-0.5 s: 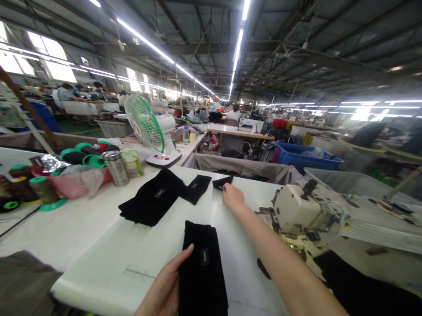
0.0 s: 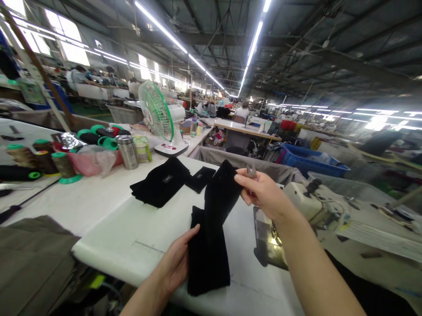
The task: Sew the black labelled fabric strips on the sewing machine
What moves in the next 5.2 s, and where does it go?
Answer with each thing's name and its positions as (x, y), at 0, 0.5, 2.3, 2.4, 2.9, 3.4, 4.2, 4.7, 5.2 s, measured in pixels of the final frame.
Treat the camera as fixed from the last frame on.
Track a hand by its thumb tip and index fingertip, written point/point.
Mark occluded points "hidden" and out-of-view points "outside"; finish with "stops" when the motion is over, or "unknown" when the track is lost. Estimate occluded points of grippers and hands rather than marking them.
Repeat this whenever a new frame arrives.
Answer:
stack of black fabric strips: (208, 259) (204, 264) (202, 261) (196, 269) (202, 285) (200, 270) (211, 286) (210, 260) (199, 248)
black labelled fabric strip: (220, 197) (209, 232) hidden hidden hidden hidden hidden hidden hidden
black labelled fabric strip: (200, 179) (200, 179) (175, 211) (171, 224) (190, 239) (214, 237) (207, 274) (201, 209) (201, 243)
thread snips: (251, 173) (213, 254) (229, 194) (220, 222) (213, 219) (233, 204) (217, 217) (248, 185) (235, 244)
left hand: (204, 229)/(215, 232) (198, 230)/(211, 231) (186, 235)/(199, 229) (184, 234)/(197, 228) (198, 248)/(204, 238) (191, 231)/(201, 229) (208, 247)/(221, 254) (196, 232)/(209, 232) (179, 225)/(202, 223)
right hand: (233, 175)/(231, 177) (215, 242)/(204, 241) (213, 203)/(217, 206) (205, 227)/(215, 228) (198, 236)/(206, 228) (221, 206)/(223, 211) (208, 224)/(199, 214) (230, 198)/(233, 198) (217, 243)/(220, 244)

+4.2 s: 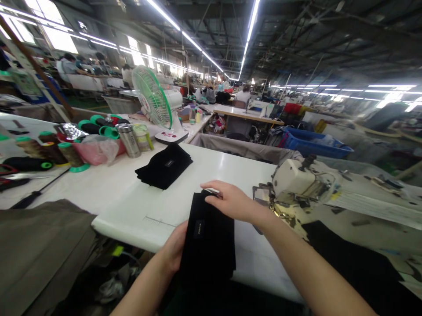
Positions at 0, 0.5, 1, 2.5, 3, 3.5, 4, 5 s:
stack of black fabric strips: (211, 248) (210, 230) (200, 219) (171, 165) hidden hidden hidden hidden
black labelled fabric strip: (208, 239) (199, 186) (202, 217) hidden hidden hidden hidden hidden
black labelled fabric strip: hidden hidden hidden hidden (373, 260) (348, 250) (362, 300) (285, 255)
thread snips: (214, 193) (242, 161) (231, 215) (244, 230) (268, 247) (372, 252) (411, 309) (306, 301)
left hand: (208, 218)/(220, 223) (197, 207)/(209, 208) (181, 202)/(202, 201) (173, 156)/(178, 151) unknown
right hand: (207, 199)/(198, 191) (225, 173)/(228, 174) (214, 214)/(218, 216) (230, 228)/(231, 234) (253, 239)/(252, 241) (359, 251)/(362, 252) (384, 297)/(379, 304) (289, 276)/(278, 296)

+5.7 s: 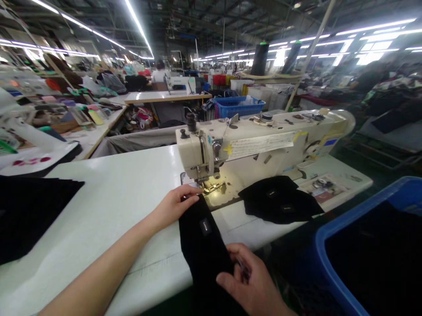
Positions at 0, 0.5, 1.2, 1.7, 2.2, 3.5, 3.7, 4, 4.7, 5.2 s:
black labelled fabric strip: (204, 241) (214, 262) outside outside outside (201, 267) (206, 266) (199, 266) (206, 299) (203, 299)
thread snips: (242, 266) (253, 263) (225, 275) (227, 272) (234, 284) (260, 250) (262, 247) (258, 241) (237, 254) (236, 253)
left hand: (198, 197)/(203, 194) (203, 226)/(202, 216) (208, 252)/(207, 254) (215, 252)/(213, 255) (217, 255)/(218, 256) (173, 220)/(168, 220) (175, 225)/(170, 223) (171, 220)/(167, 221) (227, 257)/(227, 251) (225, 254)/(227, 252)
right hand: (220, 275)/(219, 257) (238, 260)/(234, 264) (233, 276)/(222, 287) (230, 272)/(223, 273) (228, 267)/(221, 265) (237, 256)/(236, 234) (243, 248)/(240, 236) (241, 245)/(234, 247) (236, 257)/(239, 274) (233, 255)/(233, 266)

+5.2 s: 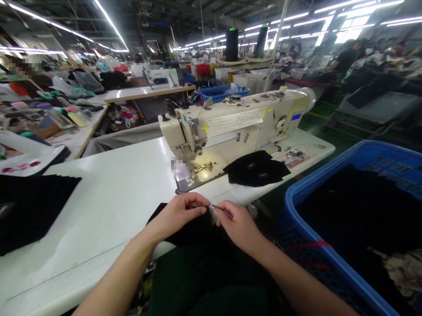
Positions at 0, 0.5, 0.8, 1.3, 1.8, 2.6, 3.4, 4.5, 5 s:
black labelled fabric strip: (190, 231) (190, 230) (191, 230) (194, 231) (183, 224) (184, 208) (186, 203) (185, 200) (185, 199)
thread snips: (218, 210) (220, 210) (220, 210) (225, 201) (228, 210) (207, 232) (211, 225) (209, 222) (208, 223)
left hand: (208, 209)/(210, 208) (209, 210)/(211, 207) (211, 211)/(213, 208) (211, 211)/(211, 202) (171, 202)/(175, 201) (185, 174)/(189, 175) stops
right hand: (216, 211)/(217, 219) (216, 212)/(216, 219) (215, 211)/(218, 221) (213, 207)/(218, 209) (215, 212)/(219, 213) (204, 222)/(199, 223) (215, 214)/(206, 218) (209, 212)/(204, 217) (211, 215)/(202, 214)

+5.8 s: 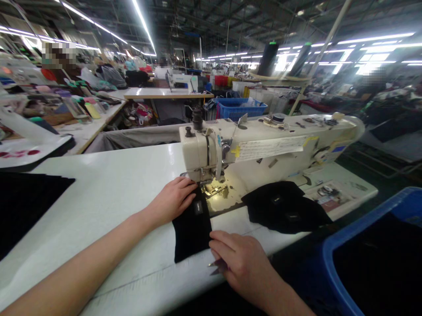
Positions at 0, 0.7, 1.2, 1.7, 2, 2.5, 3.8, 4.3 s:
black labelled fabric strip: (192, 224) (190, 201) (189, 194) (187, 185) (184, 181) (182, 175) (174, 173) (125, 202)
black labelled fabric strip: hidden hidden hidden hidden hidden (285, 205) (282, 203) (271, 198)
thread snips: (218, 267) (214, 243) (212, 229) (211, 222) (214, 229) (215, 232) hidden hidden
left hand: (194, 194)/(200, 190) (200, 231)/(208, 227) (200, 230)/(210, 222) (198, 217)/(207, 211) (197, 212)/(206, 205) (196, 203)/(204, 198) (191, 204)/(193, 189) (207, 219)/(203, 198)
right hand: (223, 255)/(211, 251) (213, 234)/(206, 232) (211, 223)/(207, 219) (211, 216)/(206, 212) (216, 224)/(210, 217) (220, 227)/(210, 220) (260, 194)/(248, 188) (266, 190)/(255, 189)

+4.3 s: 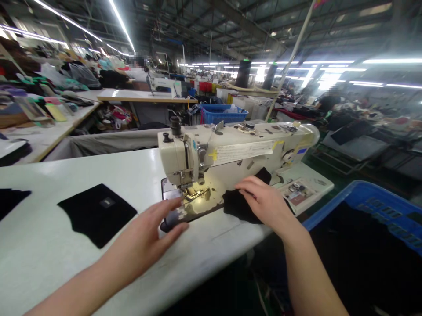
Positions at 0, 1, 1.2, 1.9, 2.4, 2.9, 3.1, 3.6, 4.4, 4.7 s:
black labelled fabric strip: (247, 197) (171, 276) (168, 278) (172, 267) (178, 263) (174, 249) (174, 248) (175, 247) (175, 243) (175, 241)
thread snips: hidden (211, 291) (211, 290) (213, 284) (215, 303) (206, 291) (207, 288) (206, 287) (206, 291) (206, 292)
left hand: (187, 221)/(184, 202) (178, 221)/(180, 214) (173, 214)/(176, 208) (181, 203)/(179, 209) (180, 213)/(187, 209) (182, 206)/(189, 204) (181, 206)/(189, 203) (180, 205)/(187, 202) (181, 207)/(185, 200) (182, 210)/(185, 199)
right hand: (243, 190)/(233, 190) outside (190, 315)/(198, 311) (191, 297)/outside (215, 280)/(198, 275) (205, 274)/(194, 271) (206, 272)/(194, 269) (205, 269)/(193, 267) (203, 274)/(193, 265) (203, 275)/(193, 266)

